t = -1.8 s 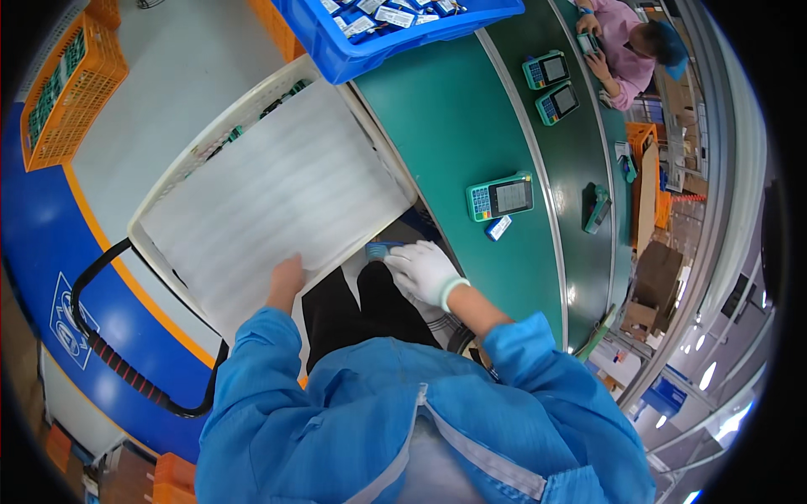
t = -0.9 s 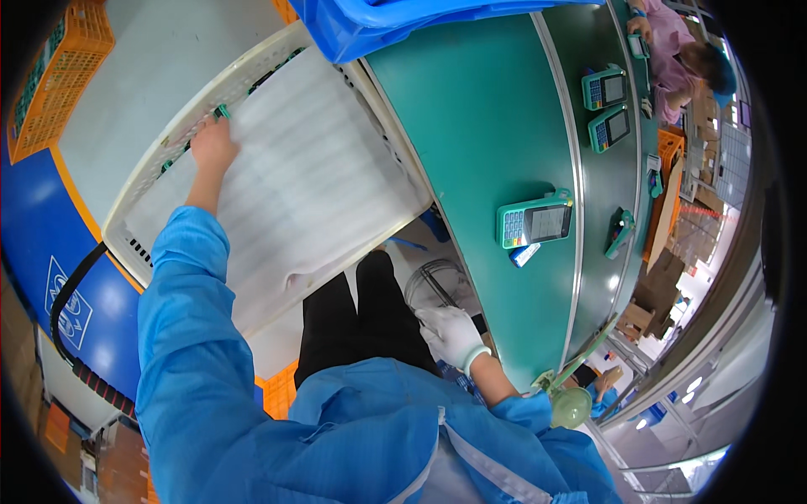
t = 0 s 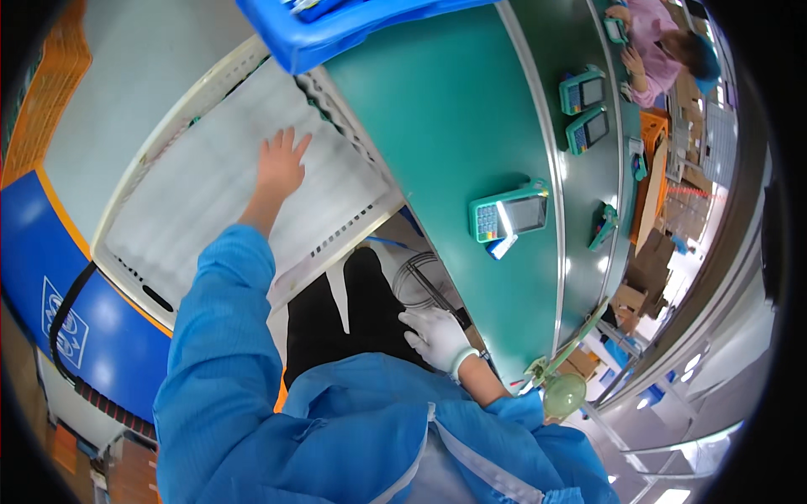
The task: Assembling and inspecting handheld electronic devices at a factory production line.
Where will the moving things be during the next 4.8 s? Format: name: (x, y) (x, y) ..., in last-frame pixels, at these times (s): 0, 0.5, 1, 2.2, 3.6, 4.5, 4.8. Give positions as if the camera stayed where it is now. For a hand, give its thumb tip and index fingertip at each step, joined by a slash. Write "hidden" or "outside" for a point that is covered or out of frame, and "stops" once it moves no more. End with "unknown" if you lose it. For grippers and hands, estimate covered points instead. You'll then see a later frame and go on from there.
white foam sheet: (240, 189) (225, 210) stops
green payment terminal: (604, 226) (604, 226) (594, 231) (645, 357) (251, 130) (242, 95) (242, 95)
green payment terminal: (588, 130) (588, 130) (588, 130) (588, 130) (588, 130) (593, 196) (605, 207)
left hand: (298, 167)/(308, 136) (287, 283)/(283, 254) (353, 325)/(344, 308) (578, 359)/(639, 331) (283, 132)/(281, 130) (260, 251)/(263, 257) (296, 280)/(297, 279)
right hand: (411, 335)/(407, 318) (588, 254)/(606, 245) (585, 233)/(601, 229) (595, 321)/(632, 311) (581, 227)/(572, 214) (571, 190)/(600, 188) (595, 210)/(596, 197)

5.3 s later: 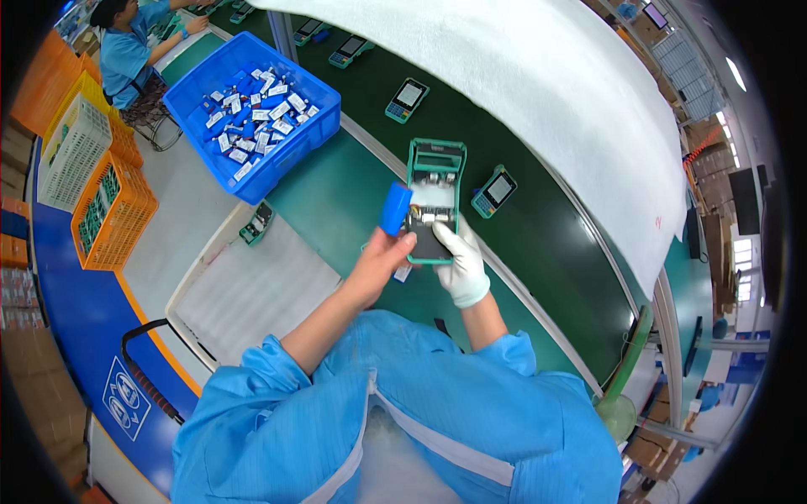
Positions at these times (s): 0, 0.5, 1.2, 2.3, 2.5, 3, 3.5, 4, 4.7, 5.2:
green payment terminal: (434, 202) (439, 206) (404, 257) (267, 246) (271, 234) stops
green payment terminal: (494, 193) (494, 193) (494, 193) (494, 193) (494, 193) (494, 193) (530, 222) (413, 230) (332, 268) (240, 264)
blue battery pack: (395, 209) (418, 221) (411, 272) hidden hidden hidden hidden hidden hidden hidden
blue battery pack: hidden hidden hidden hidden hidden (508, 225) (511, 222) (361, 233) (345, 248) (255, 112)
left hand: (411, 242)/(412, 224) (405, 248)/(404, 195) (395, 273)/(376, 227) (286, 242)/(289, 242) (291, 231)/(299, 230) (269, 313)/(272, 319) (309, 324)/(313, 326) (401, 260)/(396, 231) (347, 268)/(351, 252) (263, 278)/(271, 272)
right hand: (441, 225)/(438, 200) (403, 235)/(440, 178) (393, 252)/(389, 242) (416, 226)/(422, 225) (476, 279)/(480, 277) (522, 245)/(552, 238) (530, 220)/(524, 218) (413, 249)/(448, 197) (330, 257)/(324, 247) (253, 120)/(231, 131)

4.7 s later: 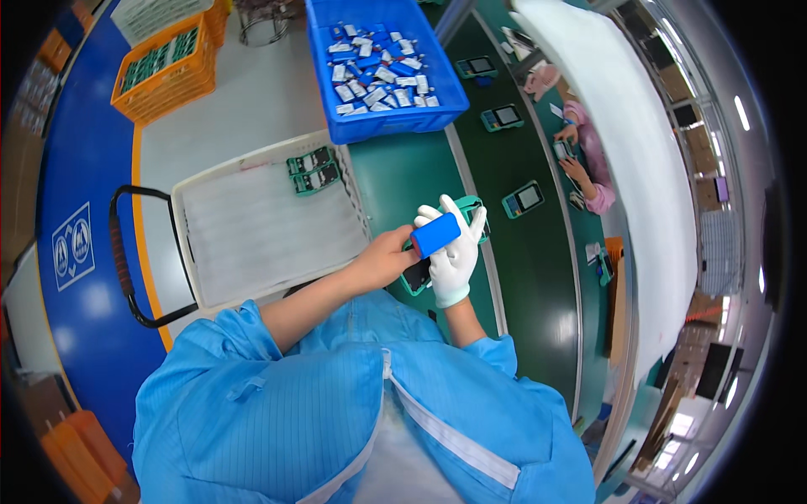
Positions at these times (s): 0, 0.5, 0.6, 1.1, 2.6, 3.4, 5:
green payment terminal: (441, 247) (313, 193) (293, 201) (317, 202) stops
green payment terminal: (522, 199) (522, 199) (522, 199) (522, 199) (451, 220) (410, 233) (326, 219)
blue battery pack: (435, 234) (429, 74) (425, 50) hidden hidden hidden hidden
blue battery pack: hidden hidden hidden hidden (423, 206) (449, 215) hidden
left hand: (419, 252)/(424, 239) (311, 214)/(318, 213) (298, 224)/(304, 224) (332, 209)/(339, 213) (446, 235)/(450, 221) (385, 231)/(394, 223) (277, 271)/(277, 275)
right hand: (428, 235)/(421, 223) (425, 79)/(392, 71) (431, 51)/(409, 54) (498, 227)/(494, 229) (473, 231)/(504, 209) (440, 204)/(420, 187) (501, 229)/(525, 225)

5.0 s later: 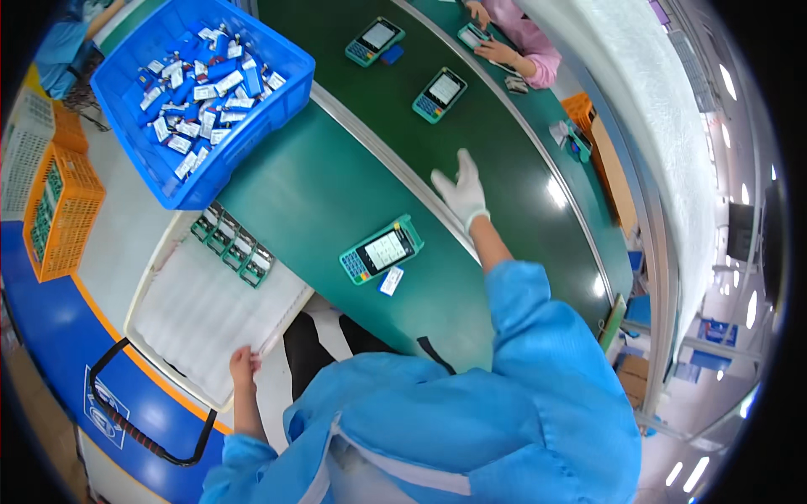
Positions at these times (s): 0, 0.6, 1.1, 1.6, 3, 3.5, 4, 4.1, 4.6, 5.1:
green payment terminal: (439, 94) (450, 112) (337, 300) (323, 352) (275, 289) stops
green payment terminal: (375, 40) (375, 40) (375, 40) (375, 40) (375, 40) (375, 40) (415, 75) (421, 82) (307, 290) (298, 384)
blue battery pack: hidden (432, 121) (287, 280) (336, 319) hidden hidden hidden hidden hidden hidden
blue battery pack: (392, 54) (392, 54) (392, 54) (392, 54) (392, 54) (392, 54) (345, 125) (336, 141) (291, 227) (375, 213)
left hand: (246, 346)/(250, 348) (273, 374)/(277, 373) (330, 306)/(335, 278) (319, 348)/(293, 301) (299, 266)/(306, 267) (254, 349)/(256, 351) (284, 402)/(286, 400) (283, 396)/(286, 395) (309, 286)/(325, 269) (310, 355)/(281, 305)
right hand: (433, 179)/(462, 155) (454, 111)/(458, 104) (356, 312)/(321, 248) (311, 326)/(293, 308) (500, 247)/(493, 236) (424, 191)/(444, 158) (393, 89)/(428, 65) (411, 93)/(436, 67) (347, 310)/(321, 232) (304, 316)/(278, 284)

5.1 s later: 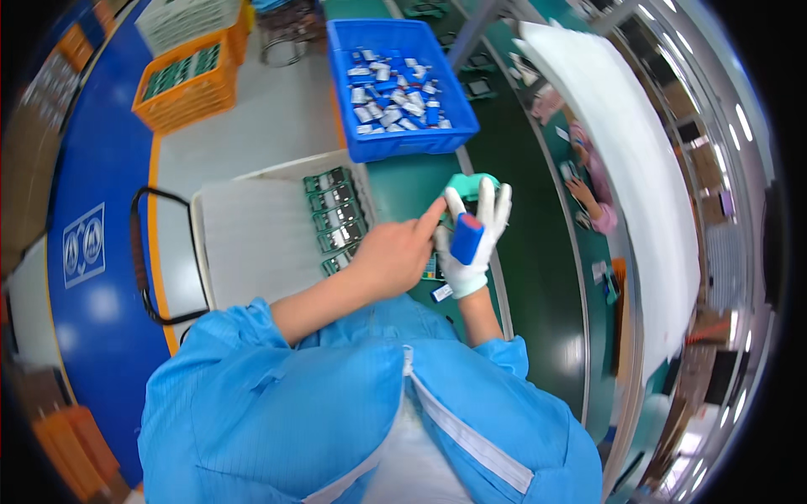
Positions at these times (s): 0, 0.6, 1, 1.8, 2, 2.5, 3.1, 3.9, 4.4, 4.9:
green payment terminal: (462, 214) (388, 224) (307, 151) (269, 200) (275, 196) stops
green payment terminal: (445, 268) (445, 268) (445, 268) (445, 268) (445, 268) (445, 268) (445, 268) (468, 271) (490, 255) (455, 251)
blue battery pack: (467, 238) (433, 209) (419, 155) hidden hidden hidden hidden hidden hidden hidden
blue battery pack: (441, 292) (441, 292) (441, 292) (441, 292) (441, 292) (441, 292) (441, 292) (436, 268) (469, 246) (469, 260)
left hand: (426, 249)/(438, 207) (383, 234)/(381, 218) (320, 177)/(321, 166) (283, 206)/(291, 206) (288, 202)/(297, 208) (285, 209)/(288, 221) (292, 283)/(292, 287) (424, 277)/(431, 294) (448, 282)/(462, 257) (428, 279)/(453, 250)
right hand: (435, 229)/(448, 194) (384, 205)/(409, 166) (350, 118)/(335, 115) (429, 117)/(429, 124) (431, 116)/(429, 123) (428, 120)/(427, 125) (470, 212)/(487, 209) (487, 263)/(491, 230) (459, 268)/(480, 237) (446, 255)/(469, 227)

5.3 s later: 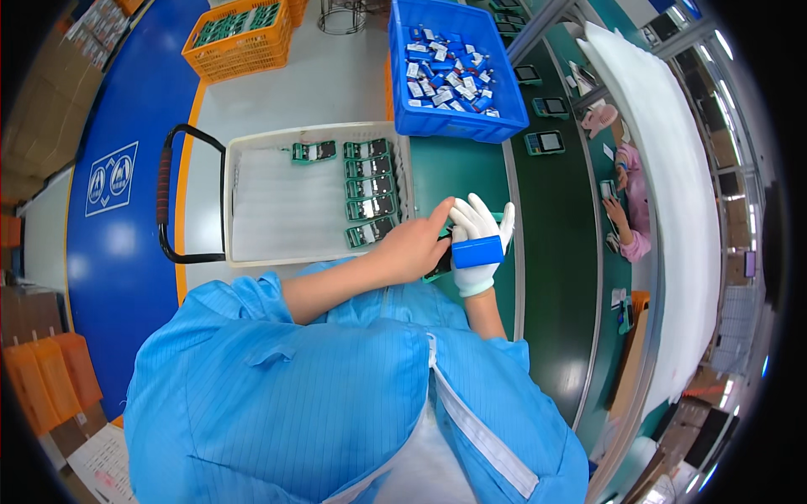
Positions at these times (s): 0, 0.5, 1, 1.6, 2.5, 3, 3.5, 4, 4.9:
green payment terminal: (454, 249) (364, 185) (299, 187) (313, 171) stops
green payment terminal: (545, 142) (545, 142) (545, 142) (545, 142) (567, 179) (505, 201) (503, 193) (487, 211) (454, 188)
blue battery pack: (477, 252) (518, 97) hidden hidden hidden hidden hidden hidden hidden
blue battery pack: hidden hidden hidden hidden (549, 177) (471, 182) (504, 191) (478, 228) (447, 187)
left hand: (444, 244)/(449, 197) (352, 198)/(353, 191) (313, 194)/(317, 203) (319, 211)/(317, 220) (310, 244)/(310, 247) (472, 216)/(475, 202) (458, 223)/(483, 173) (456, 235)/(476, 178) (426, 210)/(437, 179)
right hand: (458, 225)/(451, 209) (530, 92)/(494, 80) (513, 156)/(506, 160) (490, 269)/(491, 273) (556, 180)/(561, 177) (497, 211)/(515, 191) (484, 195)/(515, 179) (475, 200)/(491, 180) (430, 189)/(428, 173)

